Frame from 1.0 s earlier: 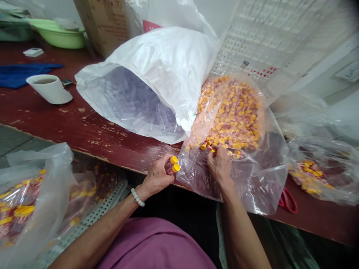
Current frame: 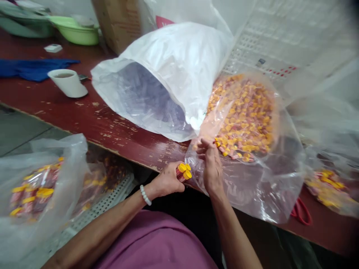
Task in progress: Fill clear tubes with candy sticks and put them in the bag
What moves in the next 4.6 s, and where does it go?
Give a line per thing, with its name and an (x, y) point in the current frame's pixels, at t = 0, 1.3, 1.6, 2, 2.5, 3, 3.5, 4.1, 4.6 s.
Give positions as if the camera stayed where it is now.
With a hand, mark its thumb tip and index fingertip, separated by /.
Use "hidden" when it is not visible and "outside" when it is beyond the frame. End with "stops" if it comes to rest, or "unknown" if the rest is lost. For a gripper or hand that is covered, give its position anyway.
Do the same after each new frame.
bunch of clear tubes: hidden hidden hidden hidden hidden (144, 137) (134, 144) (131, 145) (145, 152)
left hand: (183, 186)/(187, 176) (38, 172)/(11, 176) unknown
right hand: (208, 151)/(201, 141) (170, 136)/(169, 129) (167, 121)/(172, 108) (167, 136)/(166, 125) (166, 143)/(167, 135) (169, 139)/(172, 133) (175, 139)/(176, 132) (143, 163)/(139, 160) (159, 144)/(163, 144)

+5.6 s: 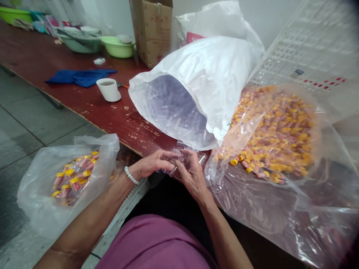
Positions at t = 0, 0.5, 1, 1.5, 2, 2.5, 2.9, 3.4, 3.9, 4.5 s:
bunch of clear tubes: (173, 163) (177, 160) (175, 158) (187, 163) (196, 176) (201, 178) (194, 173) (200, 177) (201, 172) (202, 173)
candy stick with yellow cap: hidden hidden hidden hidden (211, 171) (204, 171) (200, 168) (206, 172) (207, 165) (205, 168)
candy stick with yellow cap: hidden hidden hidden hidden hidden hidden hidden (216, 185) (210, 170) (210, 176)
left hand: (176, 168)/(182, 162) (184, 166)/(184, 150) (186, 165)/(182, 149) (195, 172)/(195, 158) (194, 184)/(205, 167) (201, 193)/(205, 176) (201, 190)/(203, 170) (204, 191)/(208, 173) (206, 191)/(210, 174) (203, 190)/(207, 169)
right hand: (179, 161)/(181, 152) (175, 165)/(187, 148) (204, 172)/(206, 157) (237, 160)/(237, 157) (220, 179)/(218, 161) (223, 184)/(213, 169) (226, 155)/(228, 155) (221, 189)/(217, 177) (219, 174)/(216, 169) (237, 169)/(233, 161)

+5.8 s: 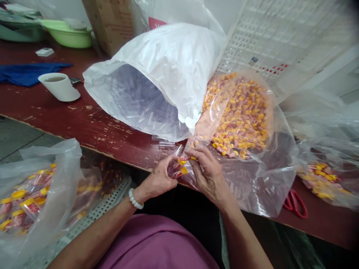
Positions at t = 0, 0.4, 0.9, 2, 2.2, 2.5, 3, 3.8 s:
bunch of clear tubes: (176, 168) (180, 173) (172, 166) (171, 165) (174, 165) (179, 167) (184, 173) (174, 172)
candy stick with yellow cap: (187, 158) (180, 168) (167, 162) (167, 161) (169, 162) (174, 164) hidden hidden
candy stick with yellow cap: hidden hidden hidden hidden (228, 153) (207, 157) (186, 168) (167, 170)
left hand: (177, 180)/(183, 163) (176, 183)/(186, 174) (176, 182)/(178, 168) (180, 183)/(182, 174) (181, 182)/(184, 174) (188, 184)/(185, 176) (185, 185)/(190, 171) (180, 184)/(185, 174)
right hand: (192, 162)/(184, 155) (202, 147)/(195, 140) (214, 150)/(211, 150) (235, 154)/(233, 152) (225, 154)/(224, 150) (212, 160)/(209, 155) (190, 172)/(187, 163) (168, 196)/(184, 157)

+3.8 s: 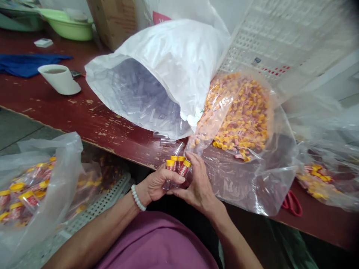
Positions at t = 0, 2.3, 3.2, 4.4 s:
bunch of clear tubes: (176, 169) (52, 161) hidden hidden
left hand: (182, 181)/(187, 171) (60, 158)/(47, 153) (156, 137)/(162, 132) (150, 142)/(146, 141)
right hand: (170, 192)/(187, 155) (175, 155)/(165, 146) (177, 149)/(183, 140) (175, 146)/(177, 138)

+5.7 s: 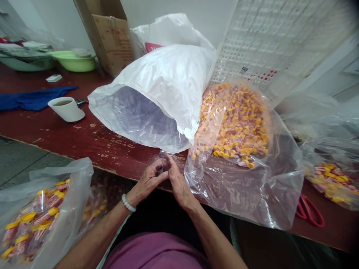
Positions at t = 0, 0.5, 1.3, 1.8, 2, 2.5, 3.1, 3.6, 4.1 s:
bunch of clear tubes: (162, 167) (142, 154) (158, 172) (158, 174) (166, 178) (175, 178) (182, 182) (184, 188) (182, 182)
candy stick with yellow cap: hidden hidden hidden hidden hidden (222, 159) (199, 172) (190, 183) (188, 181)
left hand: (171, 171)/(173, 168) (152, 157)/(150, 153) (165, 175)/(168, 162) (167, 176)/(168, 165) (175, 178)/(176, 170) (186, 184)/(185, 174) (195, 193)/(196, 183) (194, 192)/(195, 185) (194, 191)/(192, 180)
right hand: (170, 168)/(168, 154) (169, 162)/(166, 157) (204, 157)/(202, 153) (207, 156)/(206, 151) (217, 159)/(214, 156) (220, 157)/(219, 153) (197, 171)/(198, 166) (182, 202)/(188, 179) (221, 173)/(221, 172)

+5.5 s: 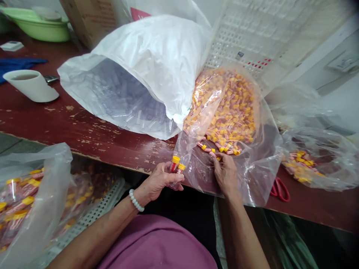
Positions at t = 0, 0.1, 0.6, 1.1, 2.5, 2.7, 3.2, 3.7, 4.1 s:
bunch of clear tubes: (175, 169) (178, 170) (178, 173) (169, 174) hidden hidden hidden hidden hidden
candy stick with yellow cap: (215, 156) (202, 159) (182, 172) (163, 169) hidden hidden hidden hidden hidden
left hand: (186, 177)/(183, 175) (190, 179)/(187, 175) (188, 186)/(188, 182) (179, 180)/(182, 175) (20, 158)/(9, 149) (88, 133)/(101, 124) (132, 127)/(132, 121) (131, 135)/(133, 125) (130, 129)/(131, 125)
right hand: (214, 156)/(215, 155) (204, 162)/(202, 157) (173, 191)/(179, 167) (167, 192)/(178, 157) (164, 137)/(159, 130) (165, 133)/(158, 123) (159, 137)/(158, 136) (157, 146)/(152, 133) (155, 140)/(155, 133)

